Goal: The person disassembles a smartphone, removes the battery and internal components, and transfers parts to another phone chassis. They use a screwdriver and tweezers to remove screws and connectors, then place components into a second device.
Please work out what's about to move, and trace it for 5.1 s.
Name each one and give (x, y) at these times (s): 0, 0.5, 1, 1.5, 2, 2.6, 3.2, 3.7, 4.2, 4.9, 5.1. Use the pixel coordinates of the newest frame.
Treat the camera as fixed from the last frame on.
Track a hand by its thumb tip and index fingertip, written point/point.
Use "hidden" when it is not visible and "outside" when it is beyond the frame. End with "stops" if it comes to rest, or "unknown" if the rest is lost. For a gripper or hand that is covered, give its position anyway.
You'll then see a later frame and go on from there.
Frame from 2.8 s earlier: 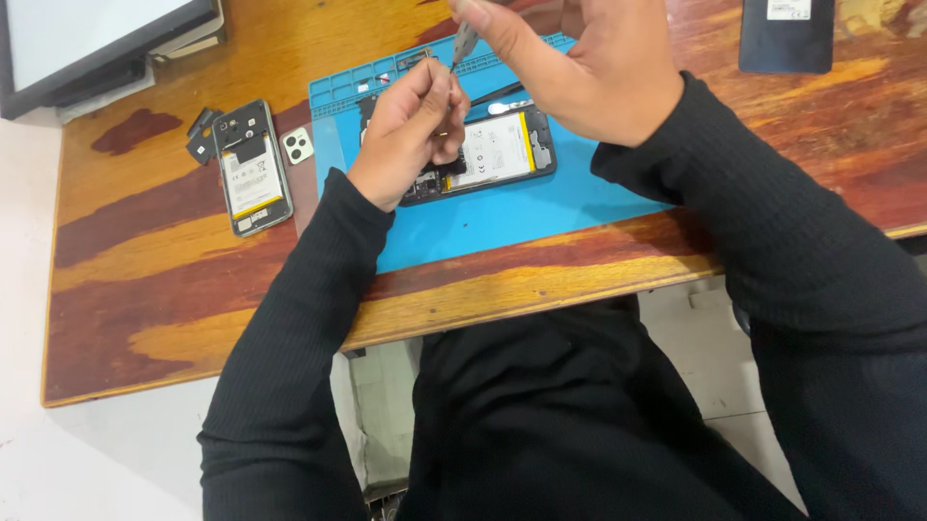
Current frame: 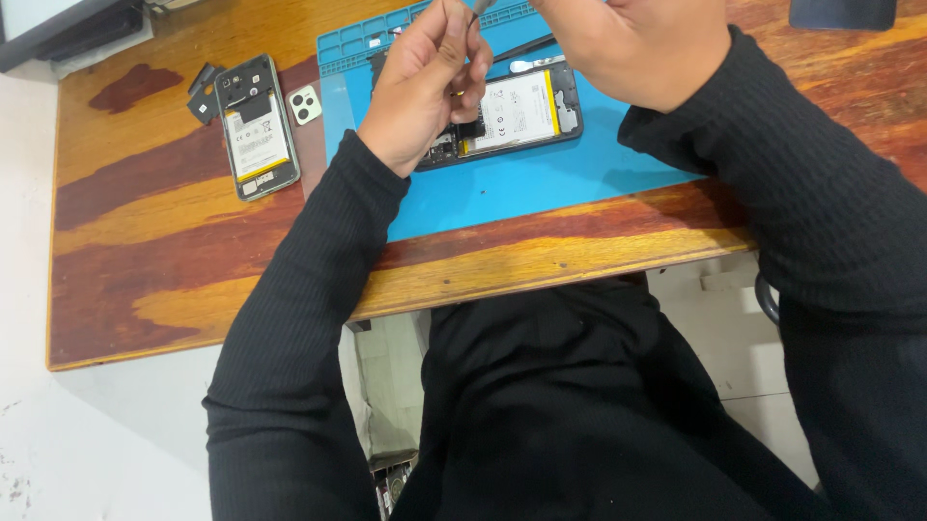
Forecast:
silver precision screwdriver: hidden hidden hidden (536, 68) (537, 65) (535, 65) outside outside outside stops
left hand: (456, 20)/(472, 52) (496, 57)/(507, 69) (537, 145)/(558, 131) (541, 146)/(564, 135) (543, 156)/(559, 133) (546, 155)/(562, 132) (576, 122)/(567, 116) outside outside/(546, 9) stops

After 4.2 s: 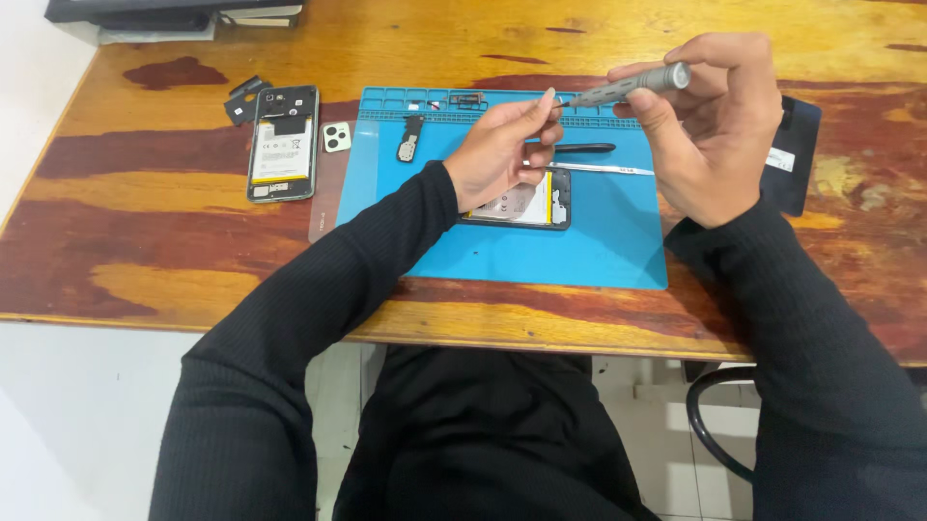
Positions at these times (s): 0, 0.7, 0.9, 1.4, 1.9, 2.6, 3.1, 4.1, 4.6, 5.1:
silver precision screwdriver: (626, 88) (625, 89) (624, 90) (634, 96) (588, 153) (570, 170) (568, 179) (573, 180) (559, 173) (544, 178)
left hand: (547, 94)/(554, 124) (547, 95)/(555, 124) (546, 96)/(553, 126) (555, 151)/(555, 158) (529, 218)/(555, 219) (523, 219)/(547, 221) (512, 176)/(516, 166) (515, 178)/(518, 168) (513, 181)/(521, 167) (512, 182)/(523, 159)
right hand: (639, 92)/(679, 70) (637, 89)/(679, 67) (633, 91)/(676, 69) (655, 86)/(694, 61) (588, 144)/(611, 105) (575, 169)/(581, 128) (561, 186)/(579, 150) (562, 196)/(584, 160) (558, 183)/(549, 144) (548, 184)/(534, 153)

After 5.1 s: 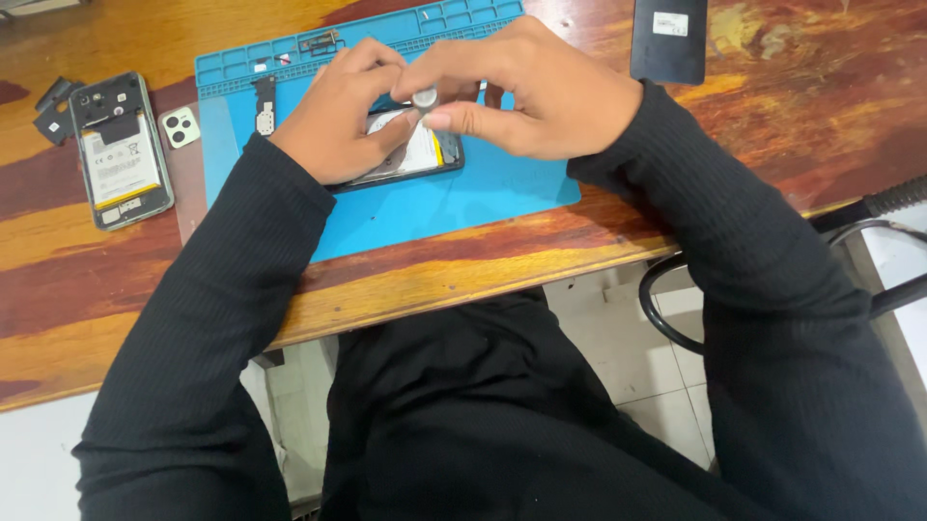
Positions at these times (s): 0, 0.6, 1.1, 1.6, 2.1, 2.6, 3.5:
silver precision screwdriver: (432, 111) (440, 101) (438, 94) (445, 81) (437, 82) (420, 82) (448, 95)
left hand: (413, 123)/(417, 94) (411, 124)/(414, 107) (412, 124)/(414, 106) (412, 123)/(414, 108) (408, 123)/(411, 103) (404, 124)/(405, 94) (372, 185)/(373, 168)
right hand: (438, 117)/(413, 85) (442, 116)/(433, 85) (440, 115)/(439, 81) (438, 101)/(445, 65) (435, 104)/(436, 68) (424, 104)/(421, 68) (444, 122)/(456, 87)

